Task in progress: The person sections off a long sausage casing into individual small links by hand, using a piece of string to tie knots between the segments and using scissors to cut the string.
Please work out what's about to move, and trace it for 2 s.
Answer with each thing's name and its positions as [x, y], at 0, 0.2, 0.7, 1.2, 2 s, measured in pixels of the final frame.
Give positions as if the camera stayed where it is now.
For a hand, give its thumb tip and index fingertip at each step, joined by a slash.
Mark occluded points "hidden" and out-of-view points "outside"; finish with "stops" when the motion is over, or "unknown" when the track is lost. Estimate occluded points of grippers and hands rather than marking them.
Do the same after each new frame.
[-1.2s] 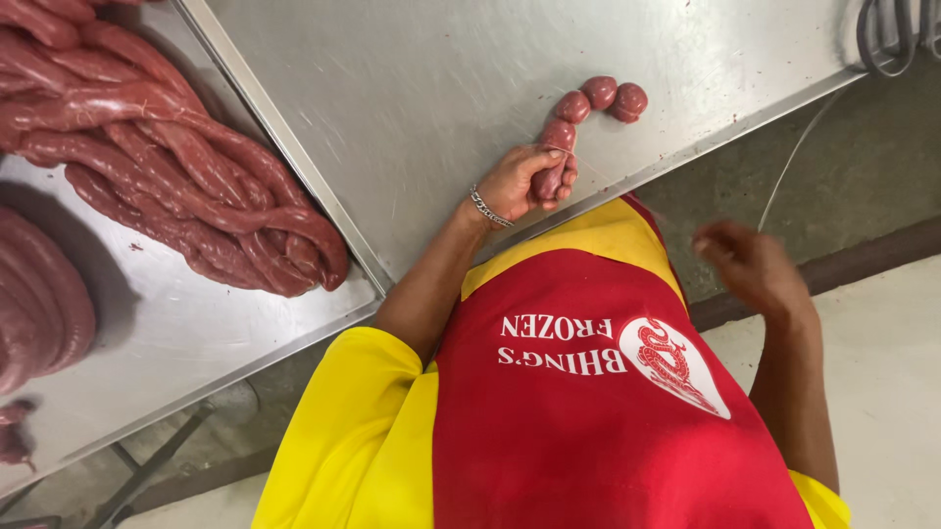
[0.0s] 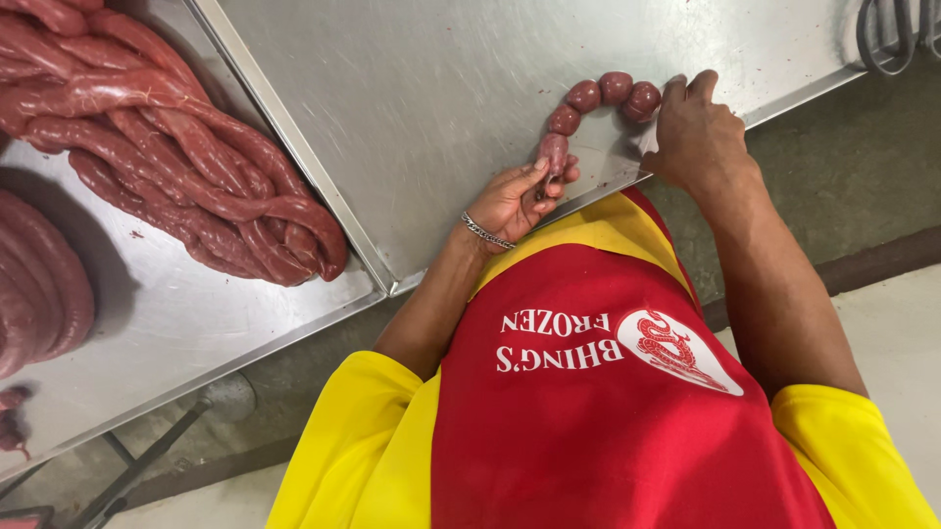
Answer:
short chain of sausage links: [582, 98] [587, 102] [566, 114] [574, 92] [569, 106]
thin white string: [606, 181] [605, 186] [584, 196] [697, 152] [613, 198]
left hand: [544, 159]/[571, 165] [549, 170]/[575, 171] [543, 166]/[558, 176] [535, 176]/[542, 170] [543, 167]/[538, 180]
right hand: [646, 172]/[684, 97] [644, 162]/[682, 86] [614, 126]/[589, 65] [578, 209]/[514, 191] [723, 241]/[721, 233]

